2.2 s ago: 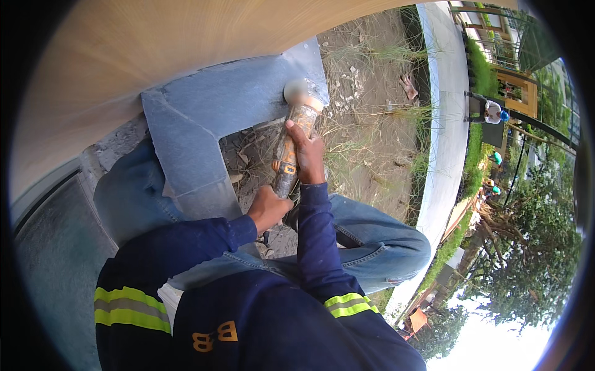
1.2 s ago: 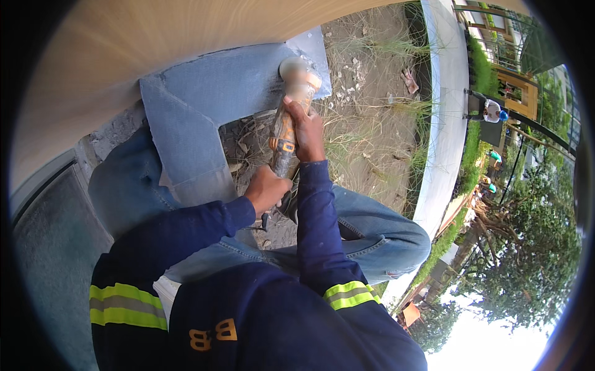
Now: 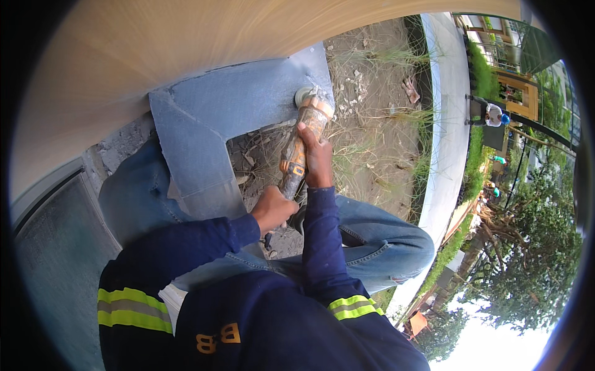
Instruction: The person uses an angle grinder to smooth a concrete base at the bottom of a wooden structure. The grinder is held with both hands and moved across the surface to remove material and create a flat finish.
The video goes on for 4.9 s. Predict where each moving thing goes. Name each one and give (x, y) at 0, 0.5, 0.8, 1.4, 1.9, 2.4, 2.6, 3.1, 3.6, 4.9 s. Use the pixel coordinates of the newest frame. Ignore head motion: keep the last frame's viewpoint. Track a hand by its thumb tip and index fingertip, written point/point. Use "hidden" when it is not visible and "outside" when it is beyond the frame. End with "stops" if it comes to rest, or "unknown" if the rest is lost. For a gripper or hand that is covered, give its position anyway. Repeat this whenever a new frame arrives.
orange angle grinder: (301, 143) (299, 145) (296, 133) (304, 144) (305, 143) (309, 145) (304, 133) (308, 131) (310, 134) (290, 127)
left hand: (294, 207)/(289, 211) (287, 211)/(283, 211) (286, 200)/(281, 199) (286, 209)/(283, 206) (287, 207)/(281, 208) (290, 206)/(283, 210) (289, 198)/(284, 203) (291, 196)/(288, 196) (291, 197)/(287, 197) (281, 194)/(276, 196)
right hand: (301, 125)/(298, 130) (297, 130)/(295, 133) (294, 120)/(294, 124) (306, 129)/(304, 132) (306, 128)/(304, 132) (309, 129)/(307, 132) (303, 117)/(301, 121) (308, 116)/(305, 120) (310, 118)/(306, 122) (287, 111)/(286, 116)

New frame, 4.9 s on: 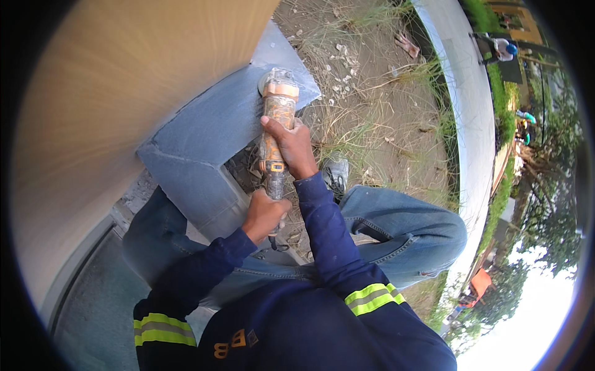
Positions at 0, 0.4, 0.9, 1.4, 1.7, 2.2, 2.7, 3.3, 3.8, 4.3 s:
orange angle grinder: (276, 134) (308, 144) (309, 149) (308, 150) (281, 140) (292, 143) (298, 145) (299, 137) (303, 137) (287, 150)
left hand: (288, 204)/(283, 206) (306, 213)/(302, 206) (304, 217)/(303, 210) (304, 217)/(301, 211) (295, 209)/(293, 206) (302, 212)/(298, 210) (304, 212)/(300, 213) (306, 205)/(302, 206) (306, 205)/(302, 204) (294, 219)/(292, 218)
right hand: (265, 120)/(271, 123) (301, 130)/(302, 132) (299, 136)/(301, 138) (300, 137)/(302, 139) (271, 130)/(278, 131) (281, 132)/(290, 132) (287, 132)/(294, 133) (288, 127)/(297, 126) (291, 126)/(298, 126) (276, 142)/(285, 140)

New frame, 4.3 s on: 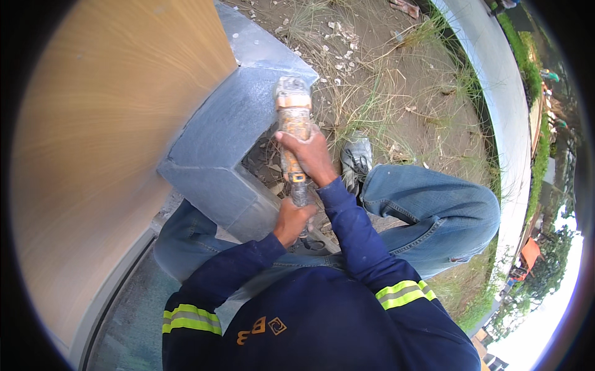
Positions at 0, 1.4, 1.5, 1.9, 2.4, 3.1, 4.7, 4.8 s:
orange angle grinder: (295, 141) (309, 122) (299, 127) (314, 126) (309, 134) (310, 132) (284, 129) (285, 128)
left hand: (315, 209)/(313, 208) (327, 188)/(325, 190) (323, 191)/(321, 194) (332, 193)/(330, 194) (329, 199)/(328, 200) (330, 199)/(329, 198) (317, 189)/(317, 191) (317, 189)/(317, 191)
right hand: (279, 135)/(293, 131) (295, 123)/(306, 114) (284, 130)/(296, 120) (301, 126)/(313, 118) (295, 135)/(307, 126) (295, 134)/(307, 124) (266, 132)/(280, 121) (267, 130)/(280, 120)

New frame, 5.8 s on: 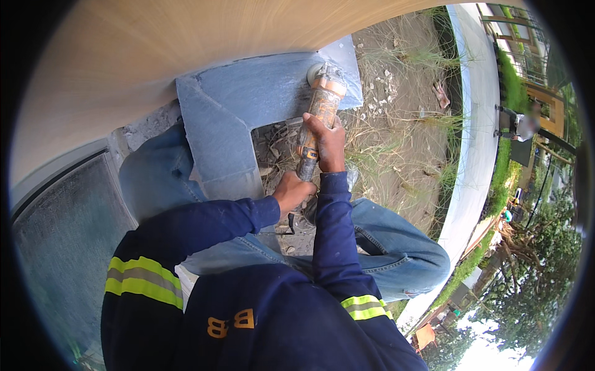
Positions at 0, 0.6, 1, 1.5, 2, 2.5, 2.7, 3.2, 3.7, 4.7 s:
orange angle grinder: (316, 122) (319, 122) (294, 128) (301, 128) (304, 126) (306, 128) (308, 121) (305, 121) (294, 129) (296, 136)
left hand: (311, 189)/(309, 191) (314, 190)/(313, 193) (309, 195)/(309, 197) (311, 200)/(311, 202) (311, 198)/(312, 201) (310, 197)/(309, 201) (310, 192)/(309, 194) (307, 193)/(305, 194) (301, 199)/(299, 203) (305, 208)/(303, 209)
right hand: (305, 116)/(314, 113) (308, 118)/(316, 115) (283, 128)/(294, 119) (290, 129)/(300, 122) (293, 125)/(305, 120) (293, 125)/(305, 120) (295, 117)/(307, 114) (293, 119)/(302, 114) (283, 127)/(292, 120) (283, 134)/(293, 127)

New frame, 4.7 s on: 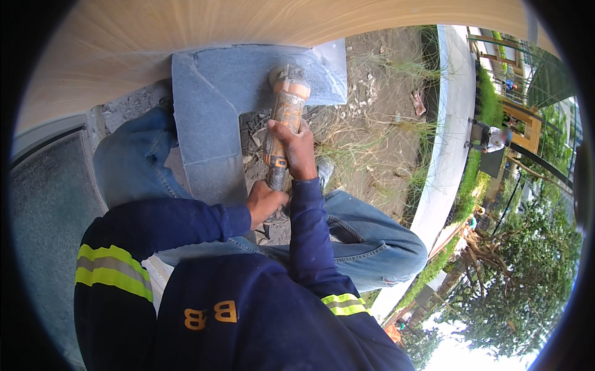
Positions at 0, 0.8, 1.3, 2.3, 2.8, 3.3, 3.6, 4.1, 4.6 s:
orange angle grinder: (284, 126) (282, 119) (279, 121) (267, 119) (280, 136) (273, 139) (277, 125) (292, 148) (277, 149)
left hand: (286, 197)/(284, 199) (286, 192)/(286, 194) (286, 194)/(286, 195) (276, 184)/(281, 184) (285, 203)/(292, 200) (288, 208)/(293, 207) (292, 191)/(294, 192) (288, 216)/(295, 214) (293, 212)/(293, 209)
right hand: (273, 122)/(281, 118) (270, 117)/(279, 113) (267, 120)/(277, 114) (262, 100)/(294, 91) (264, 116)/(289, 103) (259, 122)/(282, 107) (262, 110)/(287, 94) (282, 130)/(307, 120) (266, 136)/(293, 115)

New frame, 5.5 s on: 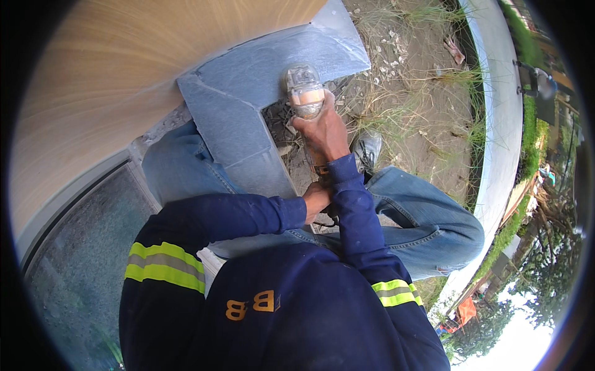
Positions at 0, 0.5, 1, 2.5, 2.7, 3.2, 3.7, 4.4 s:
orange angle grinder: (311, 130) (310, 129) (317, 134) (316, 127) (319, 135) (312, 130) (321, 123) (323, 119)
left hand: (342, 192)/(343, 192) (343, 192)/(346, 195) (344, 196)/(345, 198) (344, 191)/(345, 192) (345, 197)/(345, 199) (343, 187)/(347, 190) (347, 183)/(350, 187) (349, 180)/(351, 182)
right hand: (298, 121)/(324, 94) (297, 122)/(322, 94) (303, 125)/(328, 101) (300, 119)/(327, 95) (304, 125)/(329, 101) (296, 121)/(318, 95) (305, 112)/(328, 90) (303, 108)/(325, 88)

